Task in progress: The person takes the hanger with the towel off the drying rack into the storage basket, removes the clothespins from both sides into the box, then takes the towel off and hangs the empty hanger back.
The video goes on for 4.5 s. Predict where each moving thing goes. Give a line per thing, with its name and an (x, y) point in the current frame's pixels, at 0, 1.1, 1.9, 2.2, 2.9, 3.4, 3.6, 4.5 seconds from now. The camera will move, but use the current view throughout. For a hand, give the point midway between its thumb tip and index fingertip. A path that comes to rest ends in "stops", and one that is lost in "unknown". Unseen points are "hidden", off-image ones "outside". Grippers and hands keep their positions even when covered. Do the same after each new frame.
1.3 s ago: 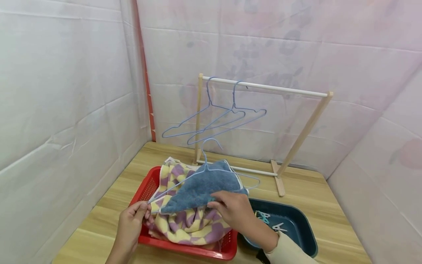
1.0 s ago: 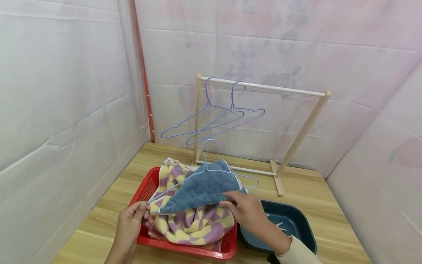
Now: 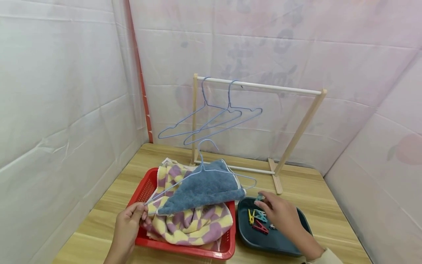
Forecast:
light blue wire hanger: (202, 182) (201, 183) (202, 183) (203, 183) (203, 180) (201, 175) (200, 174) (196, 172)
teal clothespin: (260, 198) hidden (268, 214) stops
left hand: (150, 210) (149, 211) (148, 211) (149, 210) (150, 208) (150, 205) (149, 204) (147, 200)
right hand: (265, 201) (287, 221) (283, 209) (277, 206) (240, 198) (217, 193) (215, 195) (205, 206)

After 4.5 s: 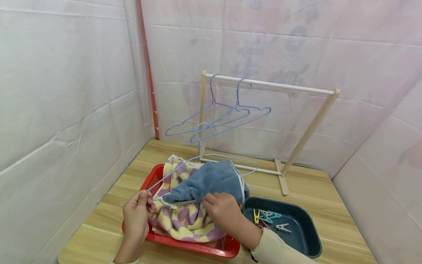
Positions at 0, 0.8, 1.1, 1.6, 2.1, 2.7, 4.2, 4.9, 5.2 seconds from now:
blue towel with white trim: (209, 184) (208, 192) (208, 192) (205, 195) (204, 195) (204, 195) (204, 195) (203, 199) (202, 198)
left hand: (153, 195) (150, 192) (151, 191) (151, 192) (151, 192) (151, 192) (145, 192) stops
right hand: (210, 204) (199, 233) (199, 229) (215, 184) (214, 187) (215, 188) (205, 221) (218, 233) (214, 223)

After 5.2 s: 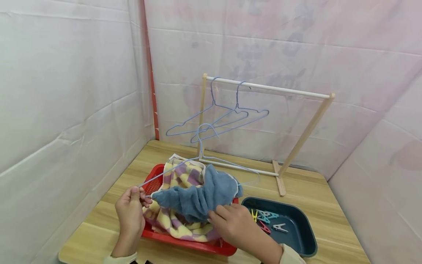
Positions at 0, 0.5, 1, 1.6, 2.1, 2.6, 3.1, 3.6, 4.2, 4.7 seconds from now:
light blue wire hanger: (200, 173) (201, 171) (200, 172) (201, 169) (200, 168) (194, 174) (190, 164) (185, 165) (186, 170) (186, 170)
blue towel with white trim: (202, 196) (202, 196) (201, 197) (200, 197) (199, 193) (197, 199) (197, 191) (207, 189) (207, 193) (204, 194)
left hand: (144, 189) (146, 188) (146, 189) (147, 188) (146, 189) (141, 187) (136, 183) (133, 180) (129, 180) (128, 180)
right hand: (214, 220) (217, 193) (217, 189) (215, 188) (211, 187) (221, 181) (222, 185) (252, 187) (203, 225) (205, 219)

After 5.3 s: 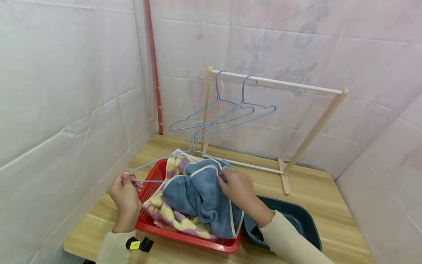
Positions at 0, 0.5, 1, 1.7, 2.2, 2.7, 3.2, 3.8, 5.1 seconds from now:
light blue wire hanger: (190, 165) (191, 164) (192, 164) (192, 165) (193, 164) (192, 162) (191, 162) (193, 162) (196, 159)
left hand: (133, 173) (134, 171) (134, 171) (135, 171) (135, 172) (134, 172) (131, 172) (135, 171) (142, 167)
right hand: (223, 181) (196, 223) unknown

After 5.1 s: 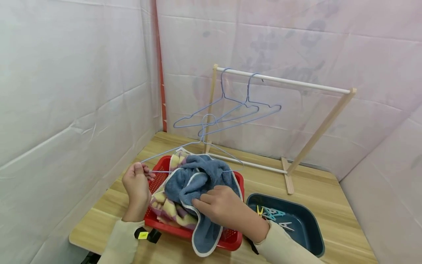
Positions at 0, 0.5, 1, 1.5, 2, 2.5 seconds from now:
light blue wire hanger: (200, 157) (202, 157) (203, 155) (207, 149) (216, 140) (230, 133)
blue towel with white trim: (203, 192) (204, 200) stops
left hand: (146, 165) (149, 163) (149, 161) (148, 154) (156, 145) (175, 133)
right hand: (204, 206) (206, 184) (196, 190) (200, 185) (216, 191) (231, 197)

